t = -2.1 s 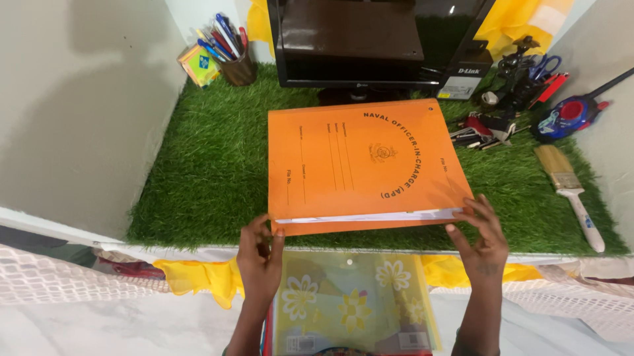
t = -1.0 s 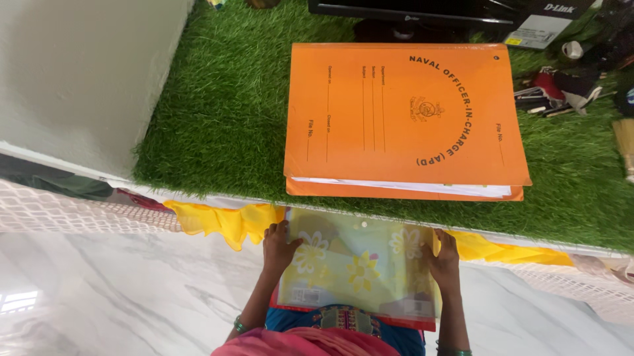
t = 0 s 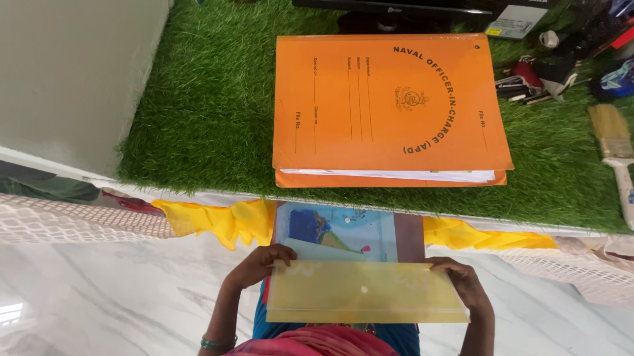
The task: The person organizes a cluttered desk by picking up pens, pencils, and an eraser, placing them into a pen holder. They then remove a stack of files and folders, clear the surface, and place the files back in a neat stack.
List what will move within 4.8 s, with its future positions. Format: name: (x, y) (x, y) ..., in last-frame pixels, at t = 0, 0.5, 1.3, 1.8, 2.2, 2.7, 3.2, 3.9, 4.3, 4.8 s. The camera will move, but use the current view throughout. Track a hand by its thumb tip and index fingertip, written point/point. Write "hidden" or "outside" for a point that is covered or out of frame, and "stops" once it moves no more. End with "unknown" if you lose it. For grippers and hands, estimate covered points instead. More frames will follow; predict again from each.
yellow floral plastic folder: (365, 292) (369, 279) (378, 252) (374, 215) (350, 169) (274, 149) (224, 114) (219, 103) (225, 104) (209, 111)
left hand: (284, 271)/(289, 264) (277, 256)/(291, 252) (269, 235)/(275, 223) (256, 201)/(260, 193) (229, 192)/(229, 184) (173, 208)/(173, 198) (183, 203)/(175, 194) (210, 187)/(192, 179) (214, 183)/(199, 180) (196, 198)/(183, 193)
right hand: (435, 282)/(432, 271) (467, 261)/(460, 253) (492, 246)/(498, 238) (514, 224)/(504, 205) (516, 226)/(486, 186) (402, 131)/(398, 100) (284, 6)/outside outside (270, 6)/outside (262, 100)/(277, 96)

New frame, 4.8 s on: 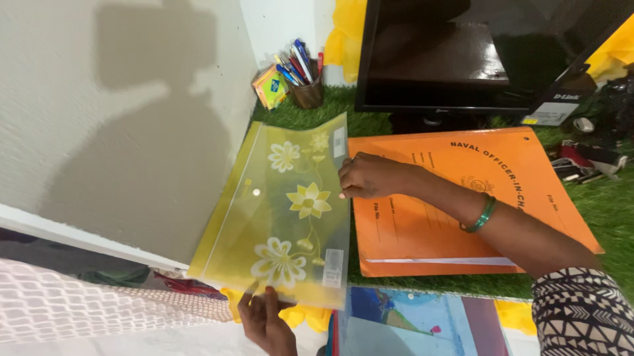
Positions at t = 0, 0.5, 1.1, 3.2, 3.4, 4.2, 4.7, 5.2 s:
yellow floral plastic folder: (285, 206) (282, 220) (307, 196) (297, 175) stops
orange cardboard file with papers: (464, 198) (469, 199) (503, 204) (500, 194) stops
blue translucent folder with papers: (418, 331) (418, 331) (418, 331) (418, 331) (418, 331) (418, 331) (406, 331) (414, 346)
left hand: (271, 290)/(258, 285) (272, 310)/(254, 307) (296, 268)/(283, 269) (345, 306)/(331, 295) (351, 317)/(334, 302) (344, 317)/(328, 304) (332, 320)/(332, 318) (323, 354)/(327, 355)
right hand: (342, 200)/(354, 196) (357, 209)/(368, 204) (383, 210)/(403, 200) unknown

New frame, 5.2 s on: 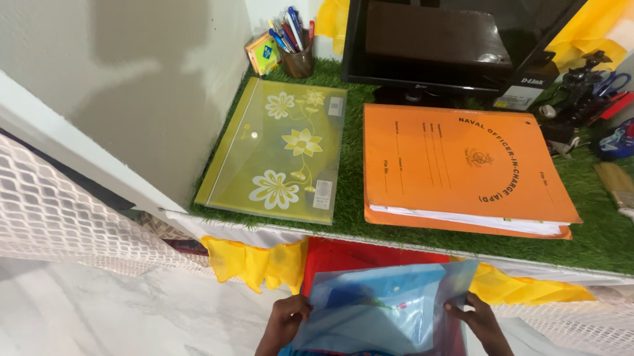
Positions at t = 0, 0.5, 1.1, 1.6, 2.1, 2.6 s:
blue translucent folder with papers: (384, 309) (381, 291) (352, 259) (324, 229) (295, 207) (283, 188)
left hand: (299, 316)/(303, 315) (282, 305)/(282, 311) (265, 292)/(262, 294) (253, 281)/(252, 278) (239, 279)/(237, 276) (231, 263)/(225, 262)
right hand: (446, 305)/(451, 295) (465, 296)/(462, 286) (453, 258)/(453, 245) (408, 194)/(413, 182) (361, 149)/(359, 136) (375, 156)/(364, 144)

